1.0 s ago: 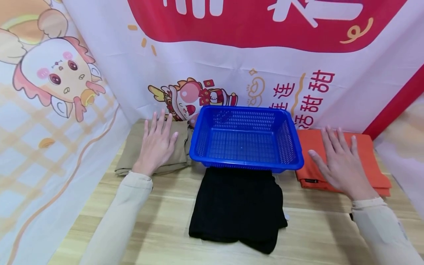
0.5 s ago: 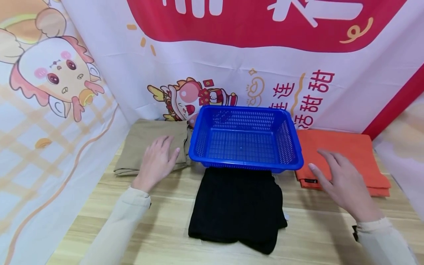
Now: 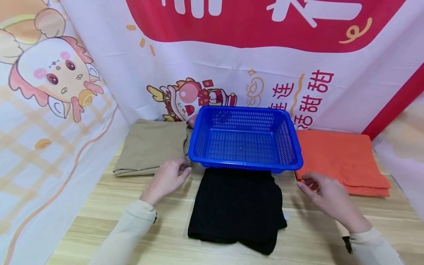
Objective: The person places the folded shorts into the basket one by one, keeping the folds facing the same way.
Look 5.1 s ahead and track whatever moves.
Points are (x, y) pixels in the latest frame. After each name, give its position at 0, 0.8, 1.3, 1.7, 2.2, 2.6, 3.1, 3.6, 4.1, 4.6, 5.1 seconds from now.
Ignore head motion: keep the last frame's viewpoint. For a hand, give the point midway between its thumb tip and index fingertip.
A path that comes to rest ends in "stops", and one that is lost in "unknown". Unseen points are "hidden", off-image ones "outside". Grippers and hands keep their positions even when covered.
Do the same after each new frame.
black folded shorts: (237, 206) (237, 206) (238, 207) (237, 207) (238, 207) (238, 207) (238, 208) (239, 211) (243, 206) (249, 186) (253, 166)
left hand: (187, 168) (203, 180) (208, 183) (212, 175) (211, 187) (211, 185) (211, 177) (214, 190) (211, 177) (211, 172) (214, 145)
right hand: (294, 180) (268, 184) (264, 190) (262, 186) (264, 182) (264, 180) (262, 186) (265, 191) (276, 184) (277, 167) (284, 151)

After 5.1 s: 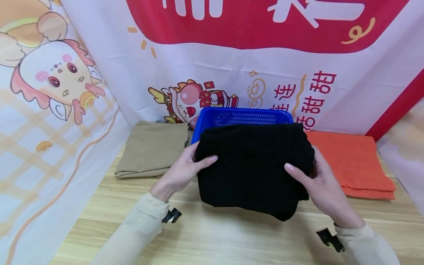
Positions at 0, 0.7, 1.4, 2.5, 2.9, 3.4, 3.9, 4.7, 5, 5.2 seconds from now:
black folded shorts: (254, 169) (255, 147) (255, 127) (250, 130) (246, 134) (246, 137) (246, 141) stops
left hand: (214, 147) (218, 135) (221, 119) (226, 123) (224, 127) (223, 130) (221, 134) (215, 136) (226, 135) (230, 141)
right hand: (286, 153) (286, 136) (283, 122) (270, 120) (266, 125) (265, 129) (265, 137) (267, 137) (256, 139) (255, 144)

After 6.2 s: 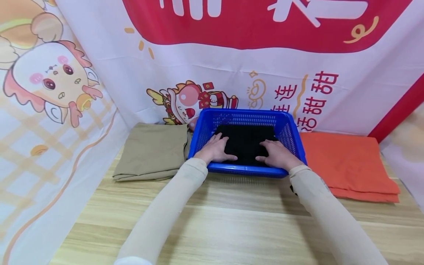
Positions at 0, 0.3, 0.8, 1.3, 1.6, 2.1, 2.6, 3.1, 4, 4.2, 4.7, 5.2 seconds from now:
khaki folded shorts: (154, 152) (154, 152) (154, 152) (154, 152) (154, 152) (154, 152) (154, 152) (156, 152) (158, 160) (160, 164) (161, 176) (159, 178)
left hand: (229, 146) (229, 141) (227, 137) (218, 139) (208, 142) (184, 140) (157, 142) (138, 148) (141, 164) (141, 169) (141, 180) (134, 169)
right hand: (255, 150) (257, 144) (262, 144) (269, 153) (274, 159) (271, 174) (264, 185) (257, 193) (236, 199) (228, 198) (210, 193) (195, 187)

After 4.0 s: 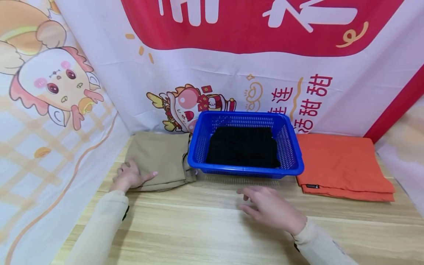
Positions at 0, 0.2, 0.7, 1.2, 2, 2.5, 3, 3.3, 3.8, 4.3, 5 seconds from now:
khaki folded shorts: (158, 161) (159, 166) (160, 178) (159, 179) (157, 181) (154, 185) (151, 186) (158, 182) (173, 170) (192, 163) (221, 141)
left hand: (141, 166) (141, 171) (141, 181) (135, 170) (134, 173) (134, 176) (138, 173) (142, 167) (153, 155) (162, 142) (185, 123)
right hand: (234, 199) (227, 198) (209, 194) (194, 188) (183, 181) (176, 183) (171, 185) (180, 180) (195, 165) (220, 154) (254, 137)

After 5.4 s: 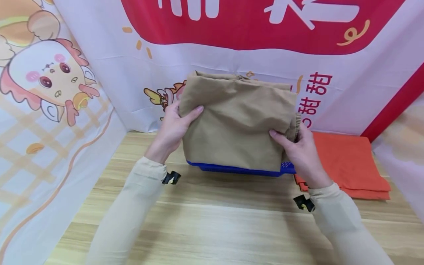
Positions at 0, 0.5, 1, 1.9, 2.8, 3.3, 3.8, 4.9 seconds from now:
khaki folded shorts: (239, 122) (247, 122) (243, 130) (241, 136) (239, 138) stops
left hand: (199, 105) (211, 105) (211, 113) (209, 123) (209, 123) (224, 133) (225, 137) (223, 133)
right hand: (269, 123) (275, 124) (270, 129) (267, 132) (267, 125) (248, 136) (248, 141) (253, 138)

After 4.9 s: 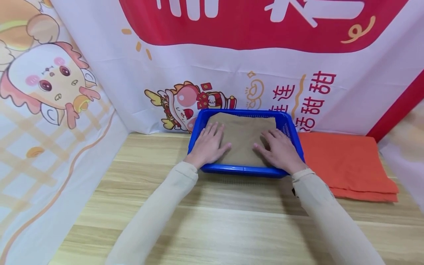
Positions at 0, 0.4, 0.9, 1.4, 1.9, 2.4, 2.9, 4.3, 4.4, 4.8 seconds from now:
orange folded shorts: (344, 166) (344, 166) (344, 166) (344, 166) (344, 166) (344, 166) (344, 166) (351, 194) (352, 196) (352, 201)
left hand: (224, 134) (226, 141) (237, 156) (262, 181) (267, 181) (261, 174) (260, 171) (263, 172) (263, 174) (269, 178)
right hand: (254, 139) (259, 146) (272, 155) (300, 161) (324, 164) (334, 164) (322, 163) (324, 192) (324, 194) (328, 197)

